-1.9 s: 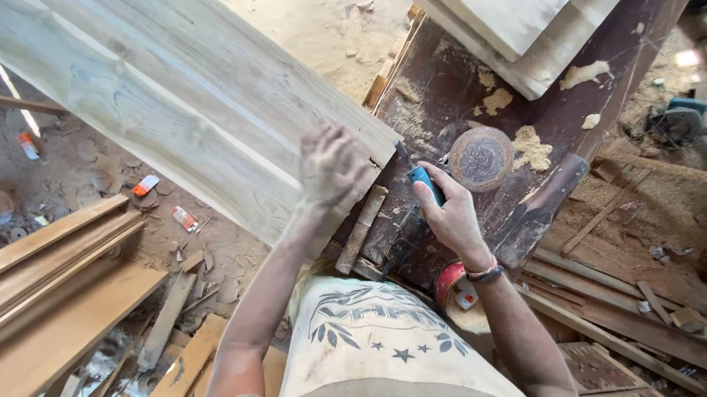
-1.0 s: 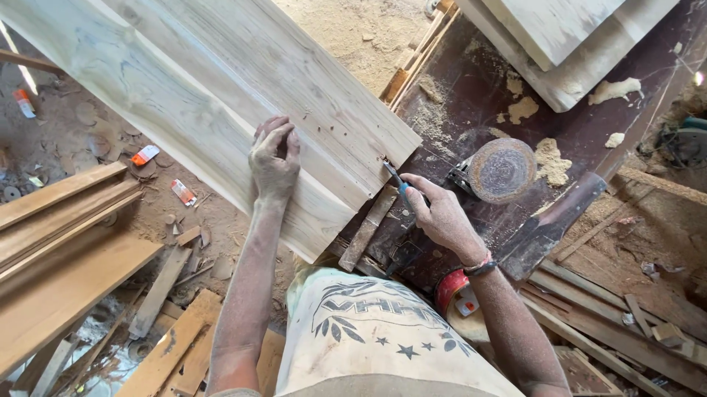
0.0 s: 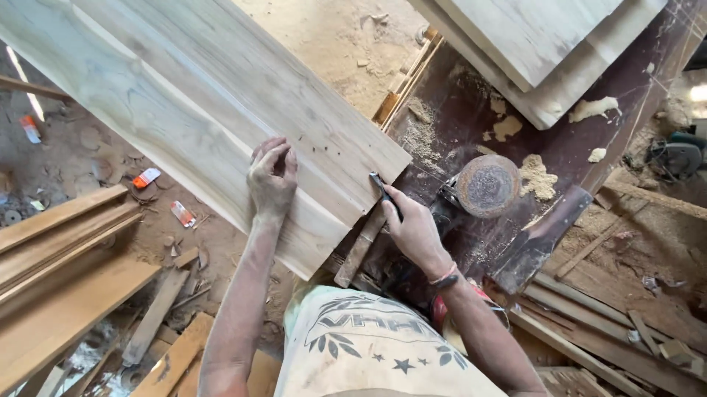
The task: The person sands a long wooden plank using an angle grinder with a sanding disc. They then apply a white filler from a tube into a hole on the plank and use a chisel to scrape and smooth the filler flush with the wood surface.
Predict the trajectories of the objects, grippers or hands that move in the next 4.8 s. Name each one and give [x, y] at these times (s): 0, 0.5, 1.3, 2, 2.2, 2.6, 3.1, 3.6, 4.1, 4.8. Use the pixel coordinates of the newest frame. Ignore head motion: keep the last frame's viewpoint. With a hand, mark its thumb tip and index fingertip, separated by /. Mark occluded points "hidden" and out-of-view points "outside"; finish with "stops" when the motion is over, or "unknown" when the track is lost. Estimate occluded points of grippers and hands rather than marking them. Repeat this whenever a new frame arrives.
blue-handled chisel: [387, 195] [414, 205] [397, 193] [430, 211] [419, 209] [413, 209] [409, 212] [380, 211] [319, 215] [340, 156]
left hand: [294, 152]/[290, 148] [384, 174]/[379, 168] [299, 165]/[285, 154] [377, 168]/[375, 164] [323, 132]/[327, 133] [305, 154]/[303, 152] [307, 153]/[303, 146] [320, 179]/[324, 173] [261, 49]/[266, 42] [331, 161]/[346, 153]
right hand: [386, 206]/[381, 186] [409, 220]/[415, 190] [394, 203]/[394, 181] [422, 223]/[426, 199] [415, 220]/[416, 194] [412, 221]/[408, 197] [402, 228]/[408, 202] [370, 223]/[385, 207] [321, 217]/[326, 213] [320, 243]/[344, 247]

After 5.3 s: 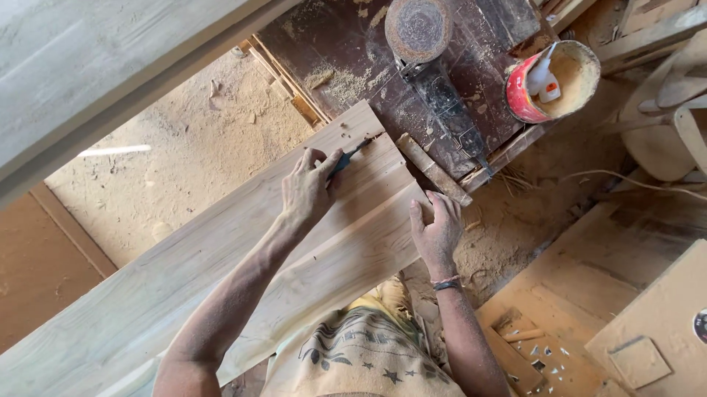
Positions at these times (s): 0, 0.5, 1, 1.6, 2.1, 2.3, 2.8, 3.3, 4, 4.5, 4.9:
blue-handled chisel: [342, 161] [346, 159] [346, 159] [373, 158] [342, 154] [347, 150] [348, 144] [348, 151] [355, 136] [335, 161] [374, 133]
left hand: [342, 172]/[339, 152] [341, 170]/[344, 150] [343, 169]/[348, 146] [373, 166]/[388, 141] [334, 168]/[343, 145] [340, 160]/[349, 141] [346, 161]/[353, 136] [343, 163]/[350, 143] [374, 135]/[364, 145] [328, 177]/[338, 151] [372, 142]/[381, 121]
right hand: [412, 202]/[424, 194] [412, 201]/[424, 193] [411, 204]/[423, 195] [423, 206]/[431, 210] [414, 198]/[424, 190] [412, 197]/[423, 190] [415, 197]/[425, 191] [413, 196]/[423, 190] [414, 193]/[427, 187] [414, 196]/[425, 192] [412, 197]/[423, 193]

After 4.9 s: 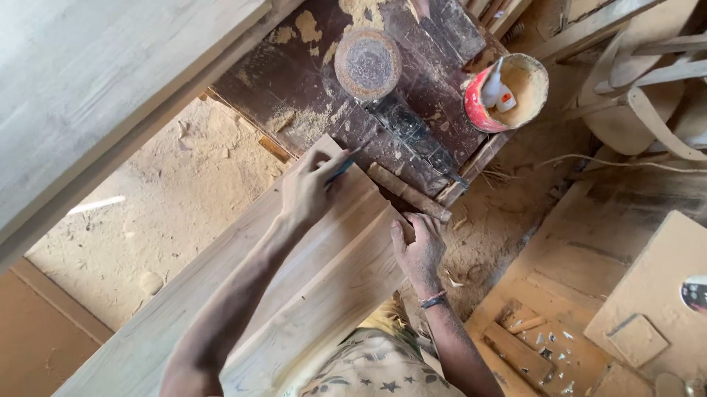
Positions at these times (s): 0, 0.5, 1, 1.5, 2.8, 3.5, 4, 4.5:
blue-handled chisel: [344, 167] [316, 192] [314, 199] [339, 171] [341, 116] stops
left hand: [343, 175]/[349, 154] [314, 202]/[318, 185] [313, 210]/[318, 189] [340, 179]/[351, 162] [347, 182]/[351, 146] [353, 160]/[352, 135] [343, 171]/[337, 168] [363, 165]/[344, 165]
right hand: [392, 222]/[402, 216] [395, 222]/[404, 215] [394, 223]/[404, 216] [392, 222]/[401, 218] [398, 226]/[406, 219] [403, 232]/[409, 219] [449, 239]/[427, 220] [380, 214]/[365, 208]

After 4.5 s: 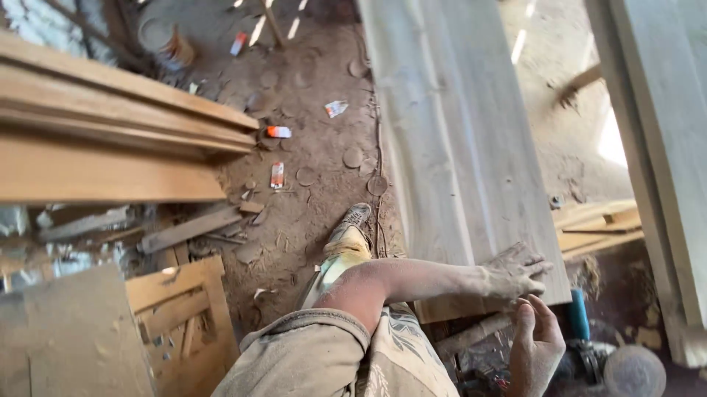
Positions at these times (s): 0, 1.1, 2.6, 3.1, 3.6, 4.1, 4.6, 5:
left hand: [519, 308]/[530, 294] [319, 248]/[320, 252] [250, 34]/[262, 38] outside outside outside outside outside
right hand: [525, 310]/[529, 299] [509, 299]/[515, 308] outside outside outside outside outside outside

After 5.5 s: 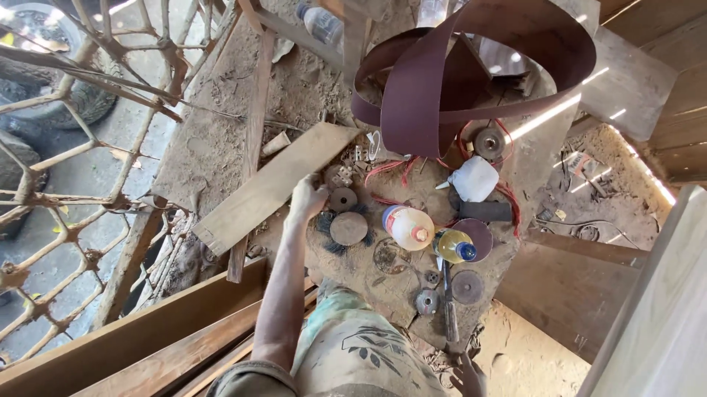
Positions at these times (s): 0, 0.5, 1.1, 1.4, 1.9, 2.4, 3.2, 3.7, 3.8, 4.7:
small wood sliver: hidden hidden [360, 161] [340, 183] [434, 360] outside outside outside outside outside
left hand: [323, 189]/[324, 179] [341, 174]/[344, 174] [360, 171]/[363, 165] [344, 184]/[348, 180] [432, 363]/[440, 348] outside outside outside outside outside
right hand: [466, 351]/[457, 357] [475, 350]/[466, 358] [465, 352]/[458, 356] [464, 356]/[456, 355] outside outside outside outside outside outside

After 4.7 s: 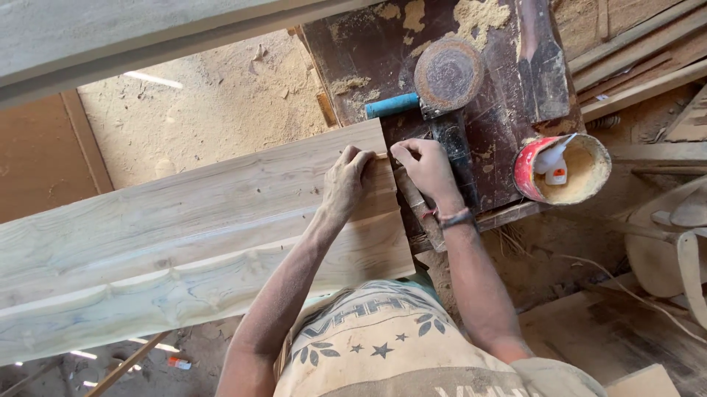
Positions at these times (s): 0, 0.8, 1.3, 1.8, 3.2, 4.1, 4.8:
dark wooden club mallet: [541, 57] [542, 48] [586, 81] [483, 216] [455, 265] [417, 185] [400, 184]
small wood sliver: [380, 156] [378, 156] [378, 158] [377, 157] [379, 155] [379, 158] [362, 161]
left hand: [369, 168]/[377, 155] [366, 165]/[373, 156] [370, 168]/[369, 153] [373, 166]/[372, 150] [373, 161]/[374, 155] [374, 165]/[376, 159] [339, 172]/[335, 159]
right hand: [396, 150]/[392, 152] [541, 81]/[562, 66] [571, 83]/[581, 56] [472, 217]/[484, 197] [456, 326]/[445, 289] [413, 215]/[424, 249] [398, 218]/[412, 227]

